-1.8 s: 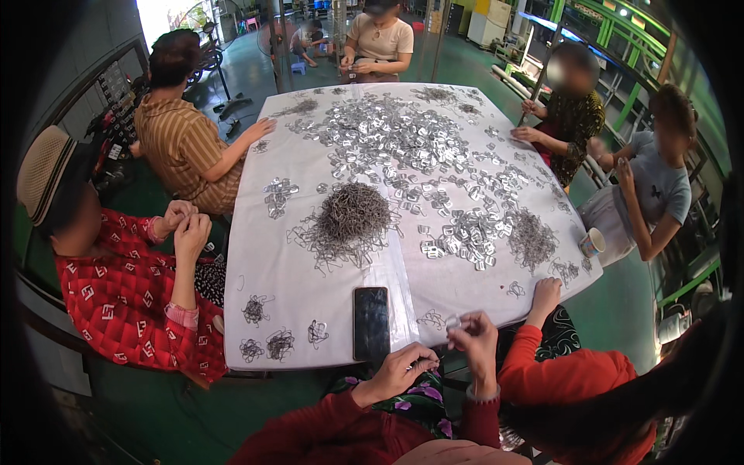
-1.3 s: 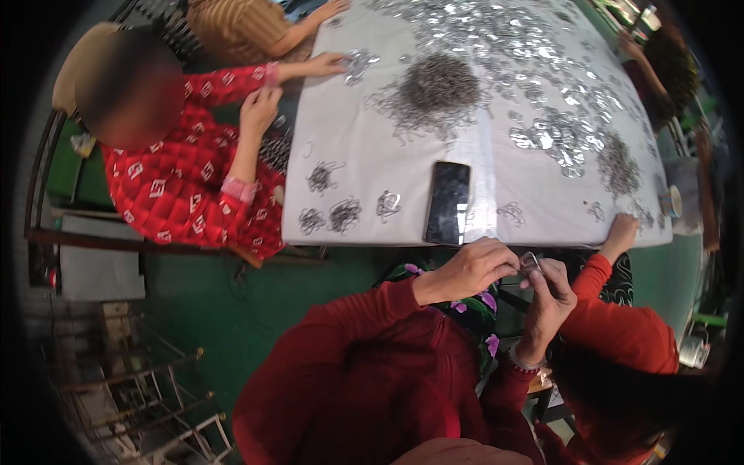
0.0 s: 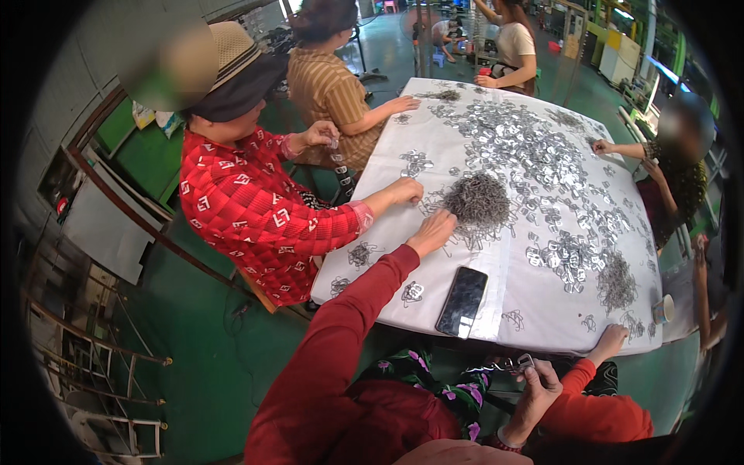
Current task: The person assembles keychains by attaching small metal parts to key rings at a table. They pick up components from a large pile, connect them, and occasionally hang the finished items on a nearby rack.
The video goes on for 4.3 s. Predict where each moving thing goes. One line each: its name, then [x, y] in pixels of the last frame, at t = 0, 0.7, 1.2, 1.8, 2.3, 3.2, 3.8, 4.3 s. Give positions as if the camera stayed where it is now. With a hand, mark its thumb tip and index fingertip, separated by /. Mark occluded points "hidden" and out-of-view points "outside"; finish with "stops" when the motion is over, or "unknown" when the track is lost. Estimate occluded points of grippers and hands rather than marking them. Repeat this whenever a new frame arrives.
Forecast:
chain of metal buckles and wire hooks: [500, 365] [522, 353] [509, 353] [508, 360] [524, 354] [504, 350] [520, 354] [509, 352]
left hand: [452, 226]/[451, 223] [525, 349]/[526, 343] [505, 349]/[510, 347] [504, 360]/[509, 356] [517, 357]/[519, 349] [449, 250]/[450, 246] [518, 352]/[520, 346] [507, 349]/[512, 346]
right hand: [528, 368]/[532, 362] [525, 352]/[529, 350] [542, 342]/[543, 333] [567, 306]/[568, 298] [531, 360]/[540, 351] [523, 362]/[527, 358] [520, 358]/[526, 353] [545, 348]/[545, 342]

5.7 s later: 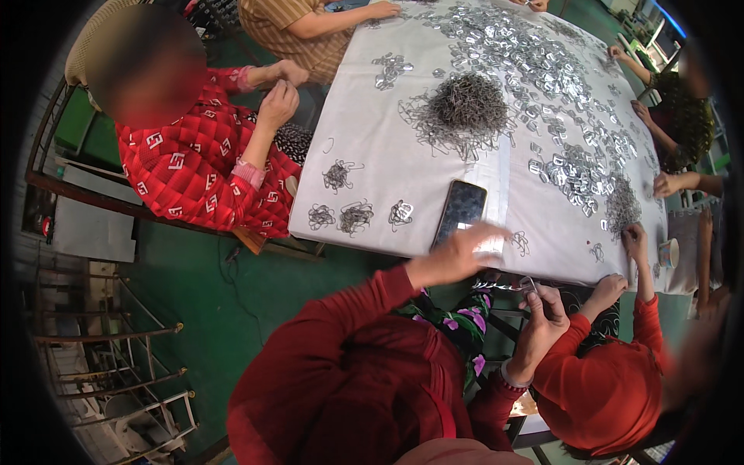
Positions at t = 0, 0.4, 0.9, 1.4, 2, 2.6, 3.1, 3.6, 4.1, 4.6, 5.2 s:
chain of metal buckles and wire hooks: [502, 285] [491, 281] [500, 290] [518, 307] [508, 313] [523, 298] [499, 285] [506, 282] [519, 288] [510, 280] [500, 275]
silver metal buckle: hidden hidden hidden hidden hidden [529, 196] [529, 196] [529, 196] [529, 196] [529, 196] [524, 225]
left hand: [498, 254]/[501, 238] [423, 143]/[421, 140] [501, 279]/[502, 271] [513, 304]/[515, 296] [502, 316]/[504, 309] [511, 303]/[513, 298] [495, 255]/[495, 240] [422, 151]/[420, 149] [513, 288]/[515, 279] [506, 278]/[506, 274] [497, 274]/[498, 270]
right hand: [528, 295]/[534, 288] [519, 292]/[523, 287] [516, 299]/[518, 293] [517, 308]/[523, 304] [547, 183]/[542, 166] [530, 302]/[535, 296] [528, 302]/[535, 298] [526, 296]/[533, 290] [517, 294]/[525, 287] [549, 245]/[540, 238] [530, 232]/[531, 223]

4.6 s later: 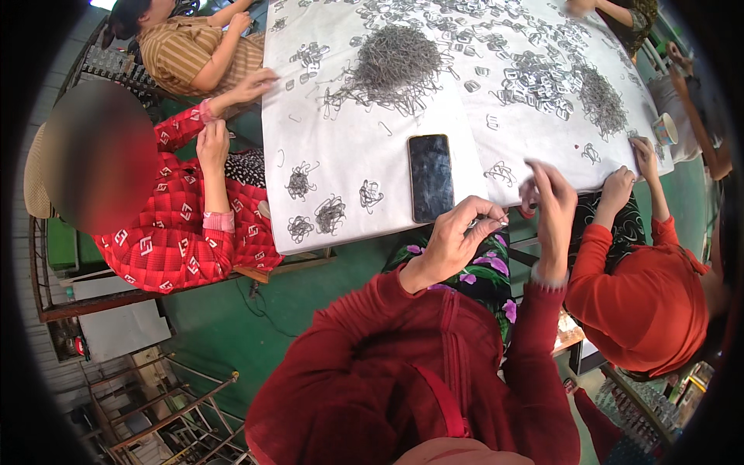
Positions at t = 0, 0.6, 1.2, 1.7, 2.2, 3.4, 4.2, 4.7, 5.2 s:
chain of metal buckles and wire hooks: [501, 222] [494, 220] [491, 211] [504, 212] [505, 223] [594, 400] outside outside outside
silver metal buckle: [492, 122] [502, 156] [514, 198] [540, 195] [539, 210] hidden hidden hidden hidden
left hand: [497, 221]/[495, 216] [487, 219]/[486, 214] [456, 165]/[452, 145] [389, 129]/[387, 125] [427, 147]/[428, 133] [616, 284]/[619, 283] [524, 208]/[526, 208] [526, 207]/[526, 207] [528, 226]/[528, 224]
right hand: [535, 169]/[523, 164] [511, 161]/[509, 151] [522, 210]/[527, 200] [551, 205]/[557, 191] [550, 218]/[556, 205] unknown

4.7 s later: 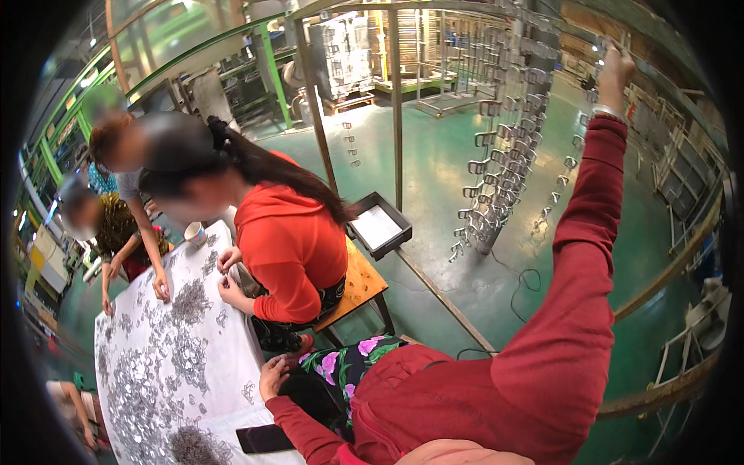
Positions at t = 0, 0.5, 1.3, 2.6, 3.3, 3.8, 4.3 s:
chain of metal buckles and wire hooks: [566, 172] [553, 228] [553, 228] hidden hidden hidden hidden
small wire hook: hidden hidden [235, 464] hidden [267, 427] [272, 428] [272, 423]
left hand: [283, 358]/[286, 356] [297, 353]/[299, 351] [237, 463]/[232, 462] [245, 445]/[246, 444] [252, 427]/[253, 425] [259, 428]/[259, 426] [261, 417]/[261, 416]
right hand: [605, 34]/[606, 37] [482, 105]/[481, 102] [269, 210]/[262, 210] [225, 395]/[211, 398] [240, 377]/[235, 373] [246, 384]/[246, 381] [238, 382]/[238, 382]

